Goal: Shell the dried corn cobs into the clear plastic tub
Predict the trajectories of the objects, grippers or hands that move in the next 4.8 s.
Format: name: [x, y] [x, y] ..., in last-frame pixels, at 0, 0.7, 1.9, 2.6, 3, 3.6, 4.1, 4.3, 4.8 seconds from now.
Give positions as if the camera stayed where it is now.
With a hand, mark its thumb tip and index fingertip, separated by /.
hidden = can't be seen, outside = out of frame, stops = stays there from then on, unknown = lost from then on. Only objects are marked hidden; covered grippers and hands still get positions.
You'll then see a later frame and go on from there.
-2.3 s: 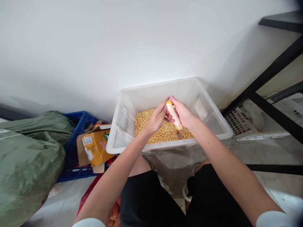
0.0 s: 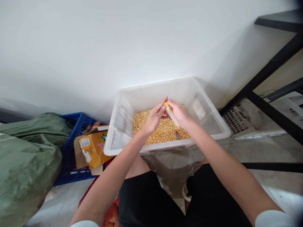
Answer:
mostly shelled corn cob: [171, 114] [172, 115] [173, 115] [173, 116] [171, 117] [169, 114] [168, 114] [169, 114] [162, 113]
left hand: [167, 107]/[169, 98] [167, 108]/[170, 100] [167, 107]/[166, 106] [165, 107]/[166, 107] [162, 109]/[164, 111] [157, 105]/[157, 114] [165, 106]/[166, 106] [164, 105]/[164, 105] [162, 105]/[158, 104]
right hand: [167, 99]/[165, 106] [168, 101]/[166, 109] [169, 100]/[165, 108] [170, 94]/[164, 109] [165, 96]/[164, 111] [164, 105]/[162, 105] [162, 104]/[160, 110] [165, 101]/[163, 107] [162, 107]/[162, 109]

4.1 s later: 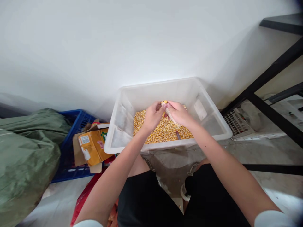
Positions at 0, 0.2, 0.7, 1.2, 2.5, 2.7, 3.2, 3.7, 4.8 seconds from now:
mostly shelled corn cob: [170, 113] [171, 113] [164, 112] [165, 114] [158, 113] [159, 111] stops
left hand: [167, 105]/[169, 105] [167, 104]/[166, 104] [165, 103]/[161, 102] [163, 102]/[161, 104] [159, 100]/[163, 99] [163, 102]/[165, 99] [165, 103]/[166, 100] [165, 103]/[167, 102] [165, 103]/[168, 105]
right hand: [165, 103]/[162, 108] [168, 100]/[165, 106] [164, 106]/[164, 108] [167, 105]/[166, 106] [164, 105]/[168, 113] [163, 103]/[170, 113] [165, 104]/[169, 113] [163, 105]/[170, 112] [164, 106]/[166, 111]

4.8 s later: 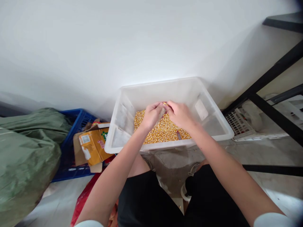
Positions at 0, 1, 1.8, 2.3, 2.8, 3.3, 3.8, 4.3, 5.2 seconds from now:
left hand: [166, 103]/[169, 105] [163, 101]/[166, 99] [165, 102]/[165, 98] [169, 107]/[164, 101] [171, 109]/[164, 103] [166, 107]/[164, 103] [167, 110]/[168, 109] [169, 112]/[169, 111] [170, 108]/[162, 105]
right hand: [165, 106]/[167, 111] [167, 104]/[166, 105] [170, 102]/[170, 106] [167, 105]/[169, 110] [169, 107]/[174, 111] [168, 103]/[170, 109] [170, 106]/[171, 108] [171, 108]/[172, 109] [173, 104]/[171, 105]

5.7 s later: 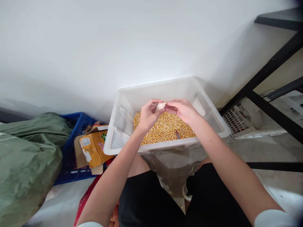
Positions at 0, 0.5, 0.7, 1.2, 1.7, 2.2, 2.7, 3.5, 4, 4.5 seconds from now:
left hand: [167, 111]/[163, 103] [166, 112]/[168, 107] [167, 111]/[168, 104] [166, 113]/[169, 106] [165, 112]/[168, 106] [165, 110]/[165, 104] [165, 109]/[165, 103] [161, 106]/[160, 102] [160, 105]/[159, 101] [164, 106]/[163, 102]
right hand: [167, 103]/[168, 104] [169, 110]/[169, 113] [169, 110]/[169, 112] [170, 110]/[169, 113] [167, 109]/[168, 113] [168, 107]/[166, 111] [165, 105]/[167, 111] [166, 110]/[168, 114] [165, 112]/[163, 112] [167, 102]/[168, 106]

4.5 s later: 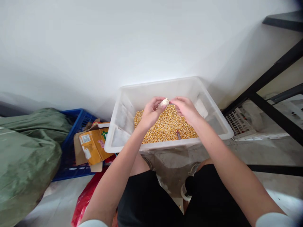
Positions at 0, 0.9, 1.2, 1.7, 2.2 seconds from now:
mostly shelled corn cob: [163, 105] [164, 107] [165, 112] [173, 113] [174, 112]
right hand: [170, 101]/[171, 105] [172, 107]/[177, 111] [177, 102]/[177, 105] [165, 99]/[165, 110] [169, 104]/[169, 106]

